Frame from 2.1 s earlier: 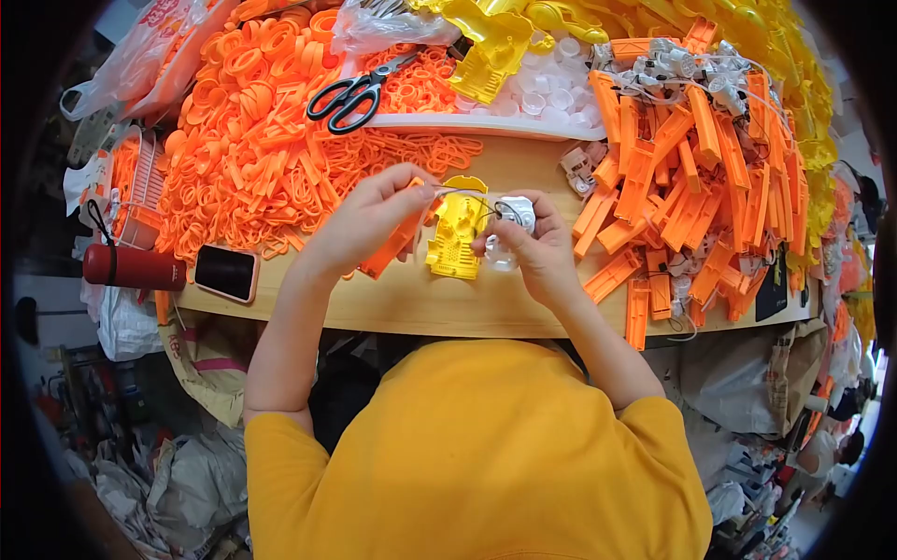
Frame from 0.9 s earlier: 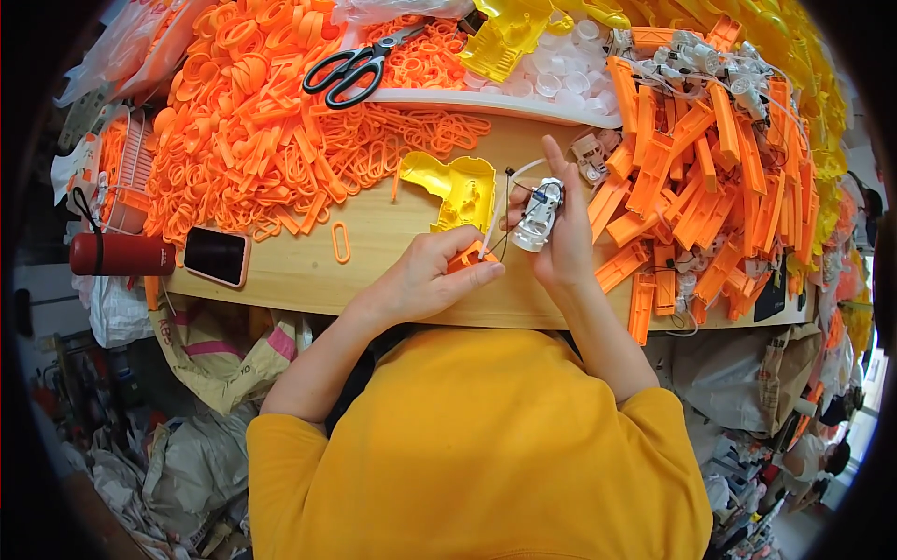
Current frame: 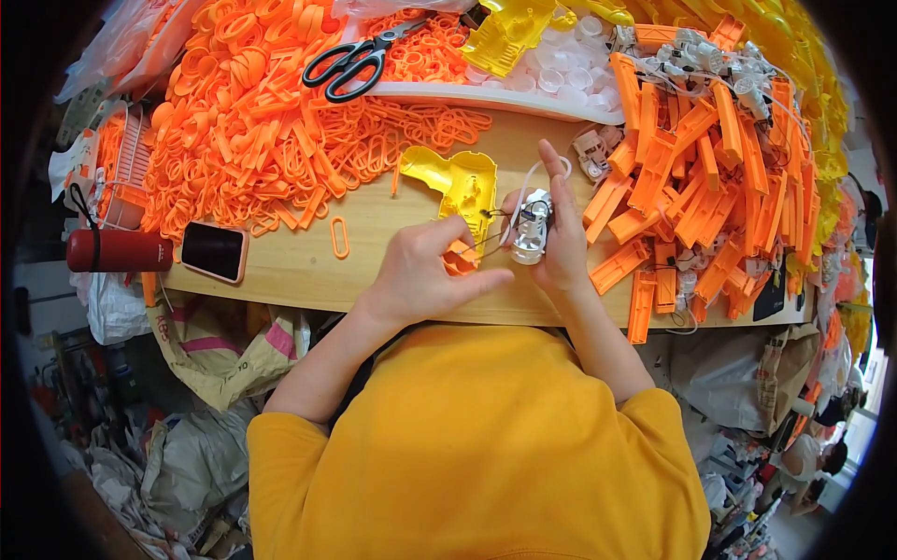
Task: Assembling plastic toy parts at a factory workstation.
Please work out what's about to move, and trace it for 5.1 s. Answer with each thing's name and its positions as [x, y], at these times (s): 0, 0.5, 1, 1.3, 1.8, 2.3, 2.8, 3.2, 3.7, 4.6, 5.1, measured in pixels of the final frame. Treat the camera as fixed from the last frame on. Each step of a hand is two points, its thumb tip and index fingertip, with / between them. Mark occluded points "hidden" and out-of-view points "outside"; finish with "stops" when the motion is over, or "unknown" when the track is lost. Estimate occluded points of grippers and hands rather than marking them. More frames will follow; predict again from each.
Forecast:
yellow toy gun shell half: [464, 186] [464, 186] [464, 186] [464, 186] [464, 186] [464, 186] [464, 186] [512, 209] [497, 183] [509, 211] [500, 215]
white motor mechanism with tube: [533, 225] [529, 230] [485, 151] [474, 157] [511, 221] [513, 215] [518, 209] [478, 188] [444, 165] [477, 187] [468, 194]
orange battery holder: [461, 256] [461, 243] [439, 268] [397, 274] [393, 283] [390, 276] [385, 267] [362, 200] stops
left hand: [479, 258]/[469, 247] [489, 248]/[487, 235] [482, 190]/[475, 186] [458, 201]/[453, 194] [459, 217]/[456, 208] [468, 236]/[467, 227] [487, 233]/[517, 187] [486, 208]/[472, 169] [466, 188]/[453, 160] [482, 208]/[468, 169] [472, 220]/[462, 172]
right hand: [564, 175]/[539, 145] [552, 178]/[531, 150] [498, 130]/[487, 65] [468, 150]/[472, 96] [514, 207]/[506, 183] [513, 215]/[514, 184] [495, 215]/[526, 163] [506, 260]/[538, 183] [496, 213]/[515, 175] [479, 222]/[511, 163] [473, 235]/[518, 160]

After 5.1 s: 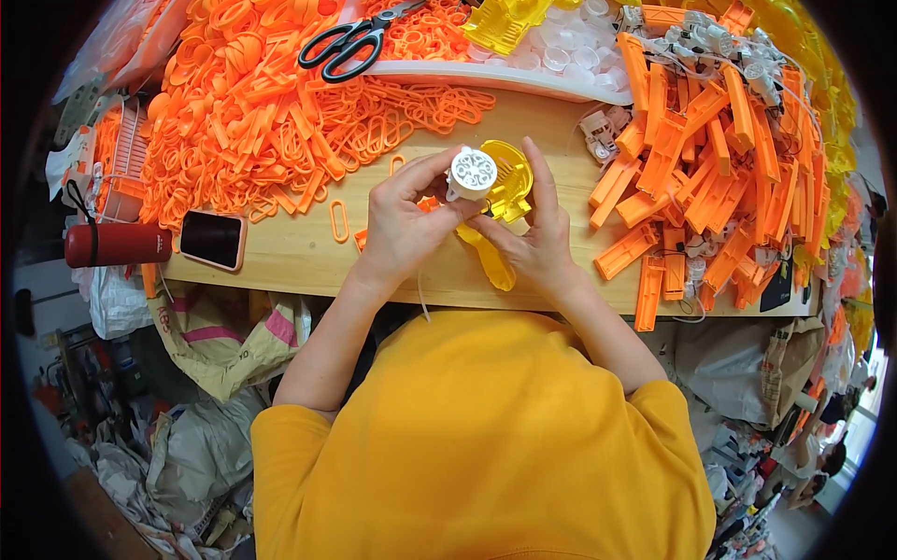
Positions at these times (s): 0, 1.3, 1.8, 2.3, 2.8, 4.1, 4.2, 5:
yellow toy gun shell half: [505, 193] [499, 218] [467, 204] [438, 154] [441, 151] [429, 170] [427, 171] [451, 163]
white motor mechanism with tube: [471, 174] [536, 183] [516, 178] [481, 170] [476, 168] [475, 171] stops
left hand: [475, 201]/[465, 151] [413, 165]/[406, 153] [360, 176]/[355, 167] [453, 186]/[446, 168] [460, 177]/[450, 174] [463, 226]/[457, 225] [470, 233]/[463, 232] [446, 189]/[445, 177]
right hand: [476, 217]/[523, 139] [530, 180]/[549, 162] [544, 170]/[540, 153] [498, 181]/[513, 151] [486, 187]/[488, 167] [480, 189]/[488, 171] [479, 189]/[487, 171] [482, 194]/[495, 173]

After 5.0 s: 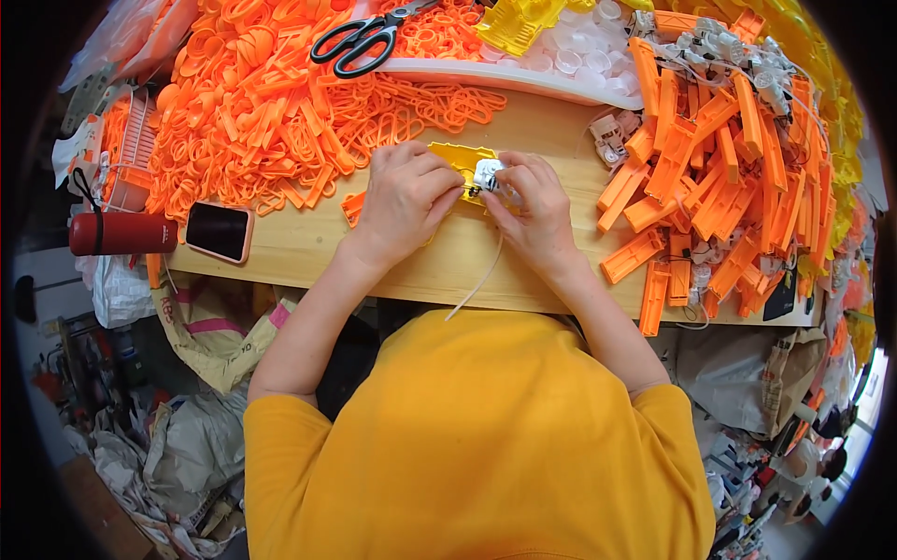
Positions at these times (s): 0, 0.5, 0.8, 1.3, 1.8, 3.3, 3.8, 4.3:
yellow toy gun shell half: [461, 162] [474, 165] [464, 171] [456, 178] [473, 173] [444, 167] stops
orange battery holder: [356, 206] [381, 194] [397, 186] [429, 173] [448, 174] [434, 186] stops
orange oval loop: [348, 218] [348, 218] [348, 218] [348, 218] hidden [379, 241] hidden hidden
left hand: [455, 188]/[455, 176] [468, 178]/[458, 178] [463, 180]/[452, 159] [428, 192]/[423, 150] [447, 190]/[444, 151] [380, 245]/[369, 240] [421, 43]/[422, 28] [414, 32]/[421, 31]
right hand: [491, 195]/[505, 174] [493, 194]/[507, 174] [491, 197]/[506, 177] [490, 197]/[502, 172] [489, 196]/[484, 156] stops

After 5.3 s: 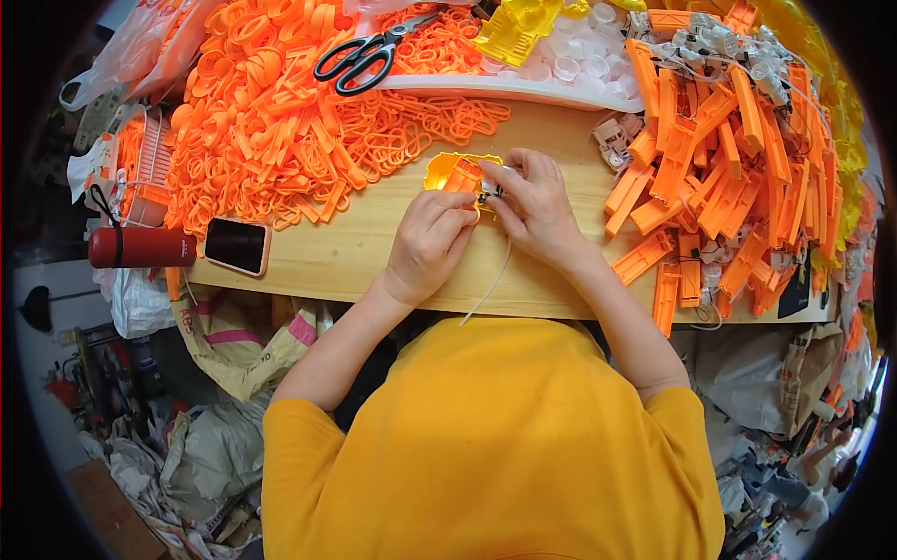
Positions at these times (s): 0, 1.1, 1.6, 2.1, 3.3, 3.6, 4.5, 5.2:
yellow toy gun shell half: [451, 174] [474, 163] [437, 163] [437, 163] [437, 163] [437, 163] [453, 186] [447, 189]
white motor mechanism with tube: [492, 189] [492, 169] [497, 153] [497, 153] [497, 153] [497, 153] [504, 164] [500, 164]
orange battery holder: [461, 182] [461, 182] [461, 182] [461, 182] [461, 182] [461, 182] [462, 204] [459, 214]
black-handled scissors: [371, 55] [371, 55] [376, 49] [367, 233] [342, 125] [363, 58] [349, 65] [349, 65]
left hand: [471, 223]/[471, 216] [448, 156]/[447, 142] [370, 55]/[352, 42] [362, 280]/[359, 230] [341, 151]/[332, 127] [365, 67]/[356, 52] [443, 42]/[444, 36] [494, 8]/[478, 4]
right hand: [500, 199]/[487, 163] [495, 180]/[482, 146] [490, 212]/[514, 194] [483, 274]/[495, 267] [471, 218]/[487, 208] [444, 203]/[474, 195] [477, 226]/[494, 218] [476, 227]/[491, 217]

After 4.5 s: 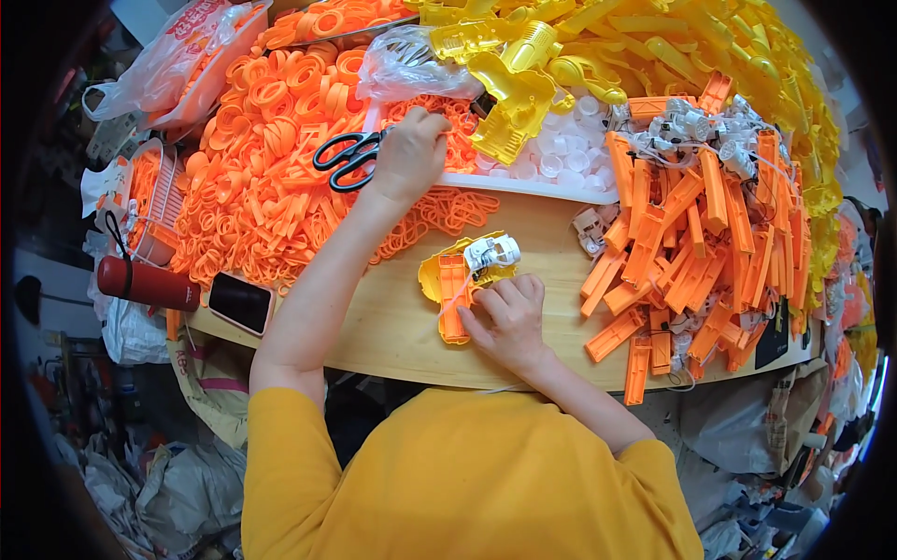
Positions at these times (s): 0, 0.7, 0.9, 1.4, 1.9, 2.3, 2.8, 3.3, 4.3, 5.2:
green battery pack tester: hidden hidden hidden hidden [380, 93] [414, 205] [427, 213] [436, 129] [413, 134] [413, 134]
left hand: [443, 134]/[444, 128] [491, 99]/[476, 93] [491, 104]/[478, 79] [486, 117]/[472, 99] [394, 105]/[394, 107] [446, 202]/[423, 201] [460, 220]/[433, 208] [450, 151]/[417, 142] [412, 319]/[396, 312] [477, 274]/[481, 260]
right hand: [466, 308]/[481, 302] [464, 309]/[478, 301] [464, 310]/[478, 300] [463, 309]/[477, 299] [470, 306]/[484, 301] [471, 308]/[486, 305] [473, 308]/[487, 308] [469, 308]/[481, 303] [568, 163]/[573, 157] [553, 167]/[556, 157]

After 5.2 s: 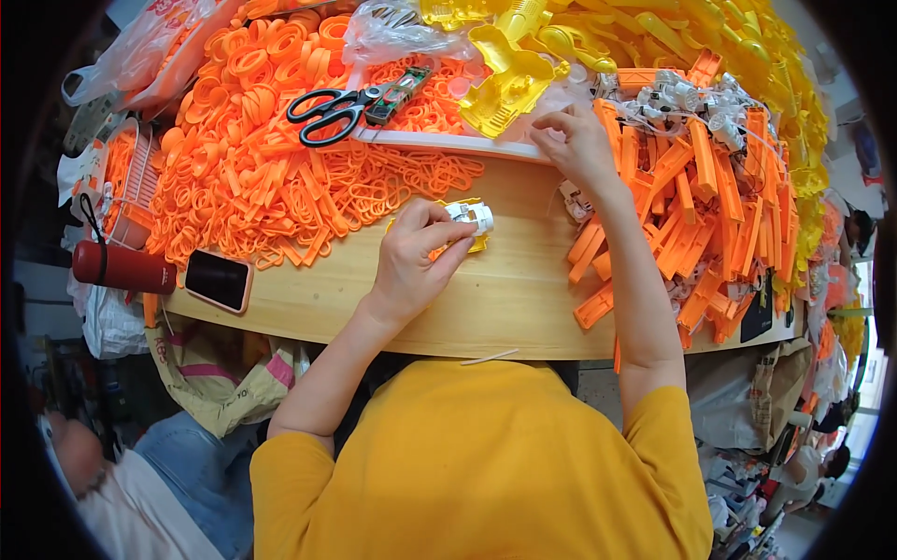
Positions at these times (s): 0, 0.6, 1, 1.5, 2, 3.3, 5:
yellow toy gun shell half: [474, 238] [474, 238] [474, 238] [474, 238] [474, 238] [474, 238] [437, 226]
translucent white cap: hidden [507, 217] [489, 235] [491, 239] [489, 243] hidden [425, 247]
left hand: [462, 238]/[466, 224] [476, 227]/[473, 219] [473, 240]/[468, 236] [473, 244]/[473, 238] [475, 248]/[474, 241] [464, 284]/[477, 260] [432, 254]/[431, 225]
right hand: [538, 133]/[541, 123] [524, 218]/[516, 214] [504, 242]/[501, 216] [501, 253]/[498, 218] [495, 261]/[497, 225] [470, 275]/[466, 273] [493, 242]/[455, 220]

